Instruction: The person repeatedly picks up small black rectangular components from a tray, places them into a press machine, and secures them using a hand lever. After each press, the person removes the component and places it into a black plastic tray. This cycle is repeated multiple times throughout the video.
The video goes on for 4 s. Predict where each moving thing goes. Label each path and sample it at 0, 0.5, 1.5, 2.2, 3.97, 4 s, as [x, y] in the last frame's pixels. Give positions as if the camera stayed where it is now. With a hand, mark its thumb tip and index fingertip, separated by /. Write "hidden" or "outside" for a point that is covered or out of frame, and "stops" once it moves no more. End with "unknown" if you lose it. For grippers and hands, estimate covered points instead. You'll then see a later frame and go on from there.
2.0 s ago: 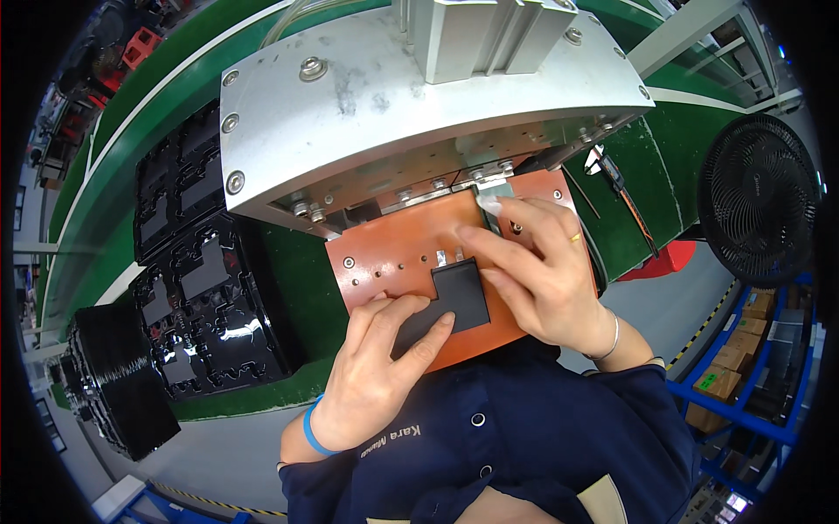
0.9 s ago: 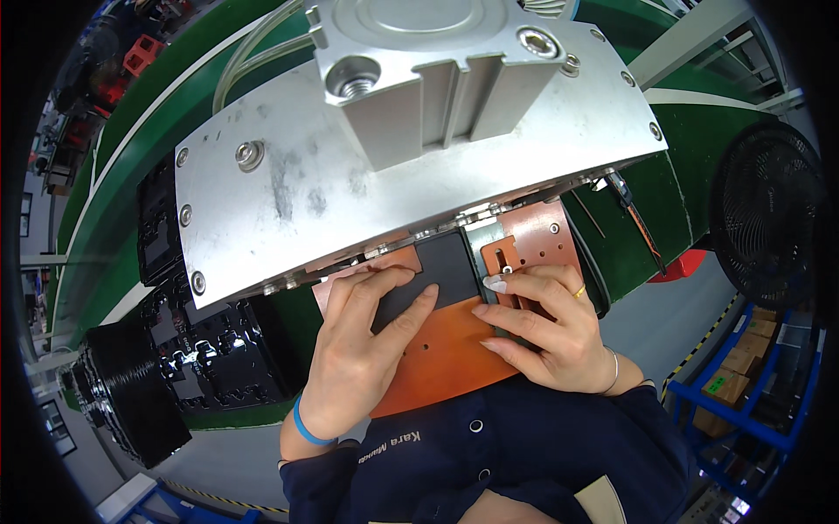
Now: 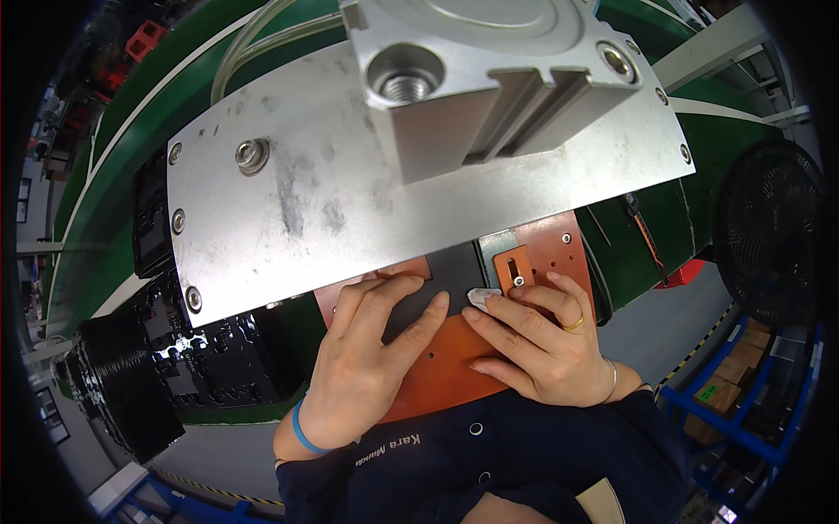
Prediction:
black L-shaped battery cell: [450, 278] [448, 278] [479, 337] [393, 354] [422, 367] [423, 367]
digital caliper: [632, 204] [632, 204] [632, 204] [629, 194] [540, 310] [541, 310]
left hand: [409, 344]/[441, 297] [406, 339]/[439, 296] [421, 366]/[464, 347] [385, 345]/[366, 308] [419, 341]/[403, 309] [418, 341]/[403, 309]
right hand: [481, 364]/[476, 313] [482, 361]/[476, 313] [490, 336]/[474, 307] [629, 212]/[638, 186] [557, 326]/[589, 282] [557, 327]/[589, 282]

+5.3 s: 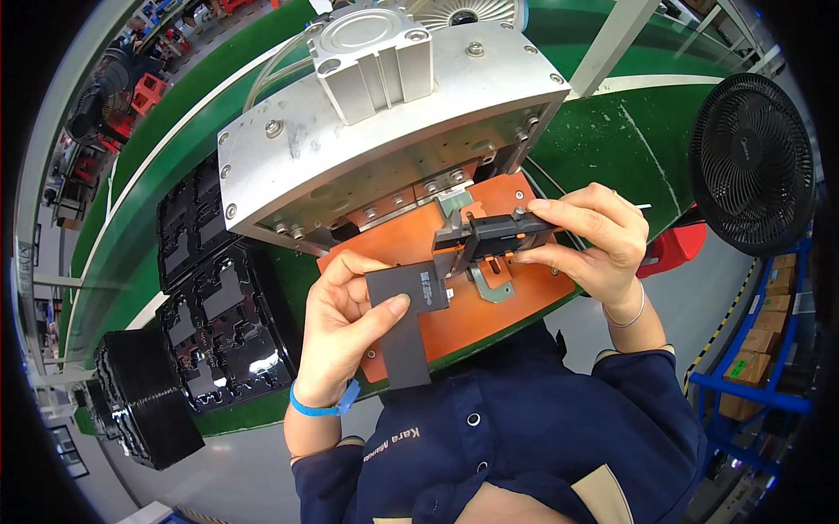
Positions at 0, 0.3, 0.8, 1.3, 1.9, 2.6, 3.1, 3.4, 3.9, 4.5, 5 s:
black L-shaped battery cell: [401, 308] [403, 305] [200, 357] [247, 357] stops
black L-shaped battery cell: [202, 380] [202, 380] [202, 380] [202, 380] [201, 368] [429, 302] [433, 300] [432, 299] [431, 295] [423, 244] [423, 245]
digital caliper: [498, 233] [497, 228] [631, 160] [603, 156] [587, 166] [578, 169] stops
left hand: [401, 300]/[385, 272] [401, 299]/[386, 268] [225, 377]/[207, 370] [276, 366]/[262, 357] [189, 359]/[188, 383] [420, 336]/[405, 297] [408, 351]/[425, 318] [408, 353]/[426, 319] [403, 348]/[426, 314] [398, 300]/[415, 267] [395, 307]/[418, 264]
right hand: [522, 259]/[534, 203] [519, 253]/[532, 197] [636, 197]/[647, 159] [607, 173]/[616, 158] [599, 178]/[606, 159] [459, 282]/[449, 266] [455, 274]/[438, 256] [455, 270]/[438, 248] [490, 262]/[478, 247] [480, 307]/[466, 268] [475, 324]/[458, 276]

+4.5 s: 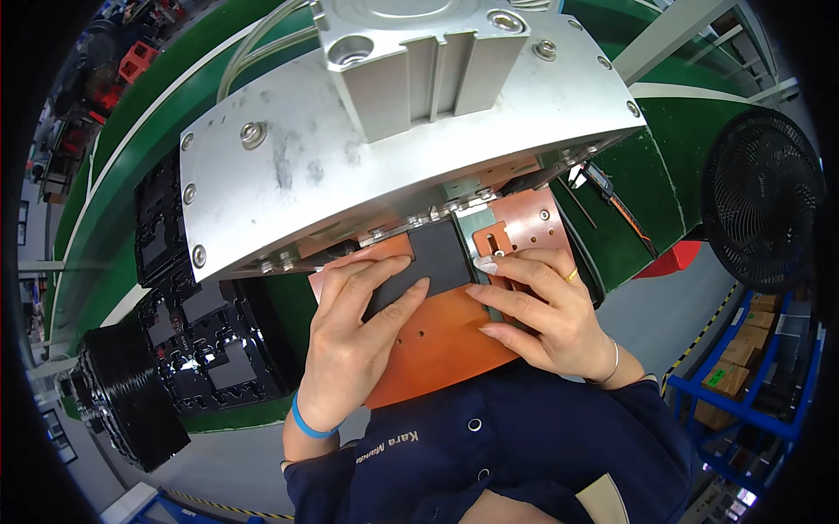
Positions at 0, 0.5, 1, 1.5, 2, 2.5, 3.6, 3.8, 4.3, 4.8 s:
black L-shaped battery cell: [434, 262] [430, 245] [426, 239] [425, 243] [478, 336] [515, 475] [436, 403] stops
digital caliper: [599, 181] [599, 181] [599, 181] [599, 181] [599, 181] [599, 181] [523, 262] [520, 262] [518, 270] [518, 270]
left hand: [399, 317]/[422, 284] [396, 324]/[426, 282] [398, 328]/[425, 286] [397, 327]/[426, 284] [418, 353]/[450, 339] [408, 405]/[422, 327] [411, 329]/[407, 288] unknown
right hand: [489, 328]/[479, 290] [482, 346]/[469, 297] [491, 334]/[505, 301] [492, 324]/[506, 301] [490, 309]/[488, 284] [491, 363]/[481, 358] [552, 277]/[565, 222] [545, 277]/[558, 224] [542, 282]/[556, 231] [541, 281]/[555, 231]

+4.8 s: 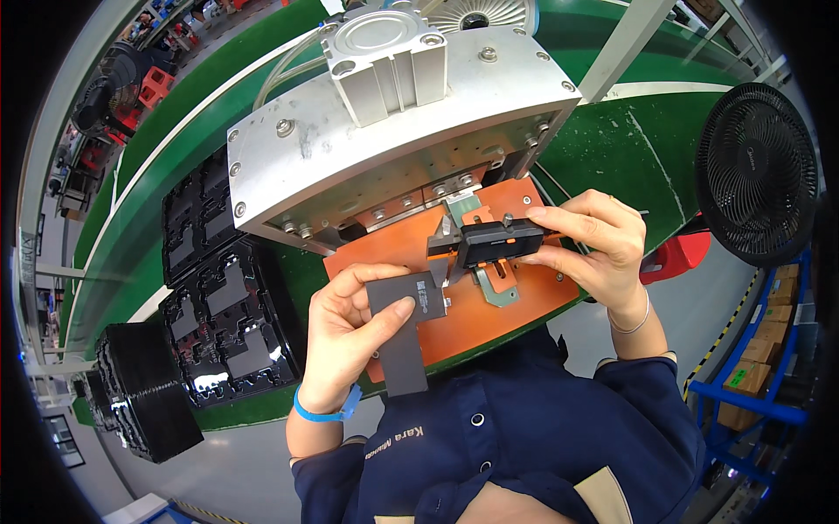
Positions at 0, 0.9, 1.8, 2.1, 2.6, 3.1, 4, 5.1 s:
black L-shaped battery cell: [401, 316] [398, 316] [397, 315] [397, 315] [397, 315] [399, 318] [398, 318] [205, 373]
digital caliper: [496, 242] [493, 238] [493, 250] [494, 254] [496, 245] [496, 237] [495, 238] [620, 166]
left hand: [406, 305]/[403, 273] [404, 305]/[401, 272] [401, 303]/[397, 270] [402, 302]/[397, 270] [403, 304]/[400, 268] [407, 308]/[401, 273] [404, 307]/[399, 272] [206, 375]/[194, 360]
right hand: [526, 260]/[528, 208] [524, 257]/[525, 205] [522, 267]/[523, 214] [523, 271]/[525, 221] [524, 260]/[527, 211] [526, 254]/[530, 203] [526, 257]/[530, 207] [625, 186]/[630, 172]

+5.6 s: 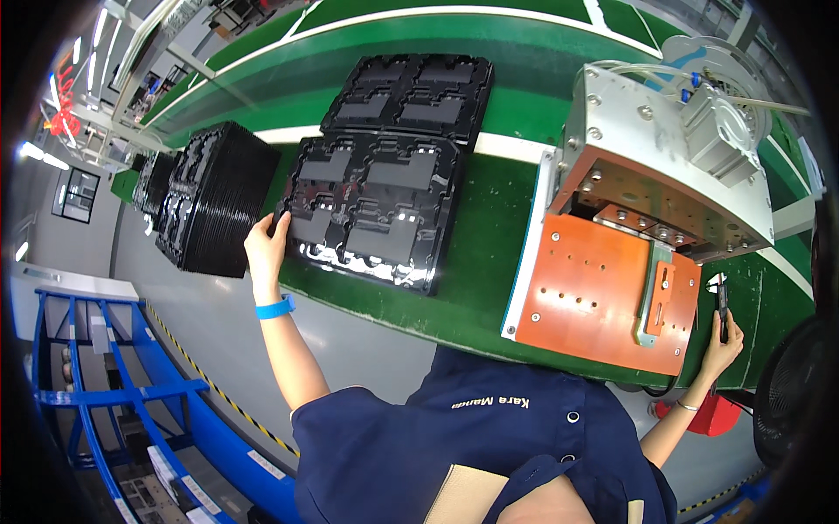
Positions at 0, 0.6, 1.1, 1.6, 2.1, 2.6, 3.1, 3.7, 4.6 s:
black L-shaped battery cell: [387, 241] [390, 218] [435, 108] [437, 109] [437, 109] [437, 109] [437, 109] [437, 109] hidden
black L-shaped battery cell: [312, 225] [295, 181] [358, 98] [367, 106] [367, 106] [367, 106] [367, 106] [367, 106] hidden
black L-shaped battery cell: hidden hidden [334, 171] [334, 171] [334, 171] [340, 182] [580, 310] [582, 321] [588, 281]
black plastic tray: [362, 207] [358, 168] [405, 90] [411, 92] [436, 85] stops
left hand: [286, 215]/[271, 215] [261, 160]/[263, 146] [332, 87]/[325, 83] [339, 101]/[320, 114] [333, 144]/[314, 160] [342, 148]/[321, 176] [574, 318]/[579, 291] [559, 335]/[584, 320] [574, 297]/[605, 278]
right hand: [718, 316]/[730, 310] [717, 319]/[733, 311] [715, 319]/[732, 312] [717, 317]/[732, 309] [717, 318]/[731, 310] [720, 323]/[737, 313] [629, 316]/[635, 304] [626, 300]/[631, 277] [622, 336]/[637, 303]

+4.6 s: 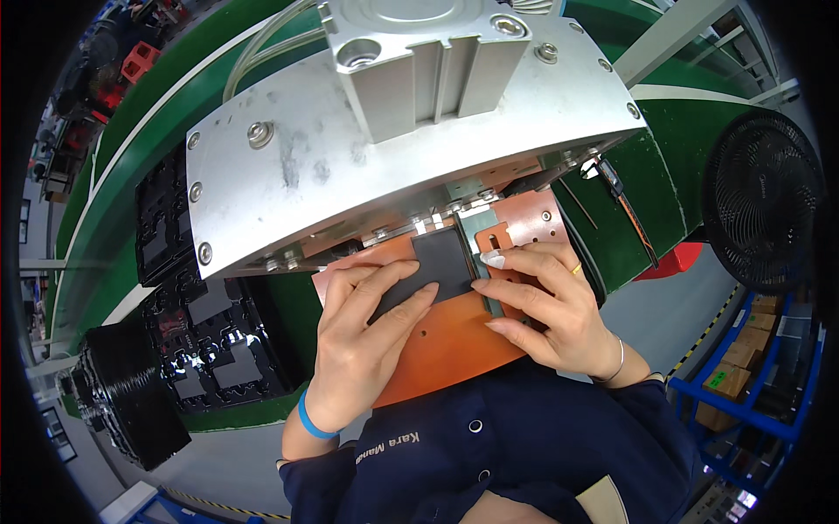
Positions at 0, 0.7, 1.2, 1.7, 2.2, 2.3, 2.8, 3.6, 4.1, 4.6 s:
black L-shaped battery cell: [437, 267] [436, 270] [441, 278] [441, 274] [439, 269] [437, 266] [454, 292] [363, 313] [381, 305] [394, 315]
digital caliper: [610, 177] [610, 177] [610, 177] [610, 177] [610, 177] [610, 177] [610, 177] [624, 184] [628, 178] [534, 261]
left hand: [414, 317]/[429, 286] [413, 315]/[429, 283] [411, 319]/[428, 286] [412, 319]/[429, 284] [412, 318]/[429, 283] [412, 315]/[429, 282] [420, 351]/[453, 329] [393, 340]/[383, 293] [396, 302]/[389, 282] [414, 311]/[404, 294]
right hand: [494, 323]/[485, 286] [483, 346]/[470, 296] [480, 351]/[470, 297] [492, 328]/[494, 285] [476, 338]/[470, 290] [476, 336]/[470, 289] [500, 299]/[496, 256] [608, 203]/[615, 177] [639, 213]/[647, 192] [546, 275]/[560, 216]

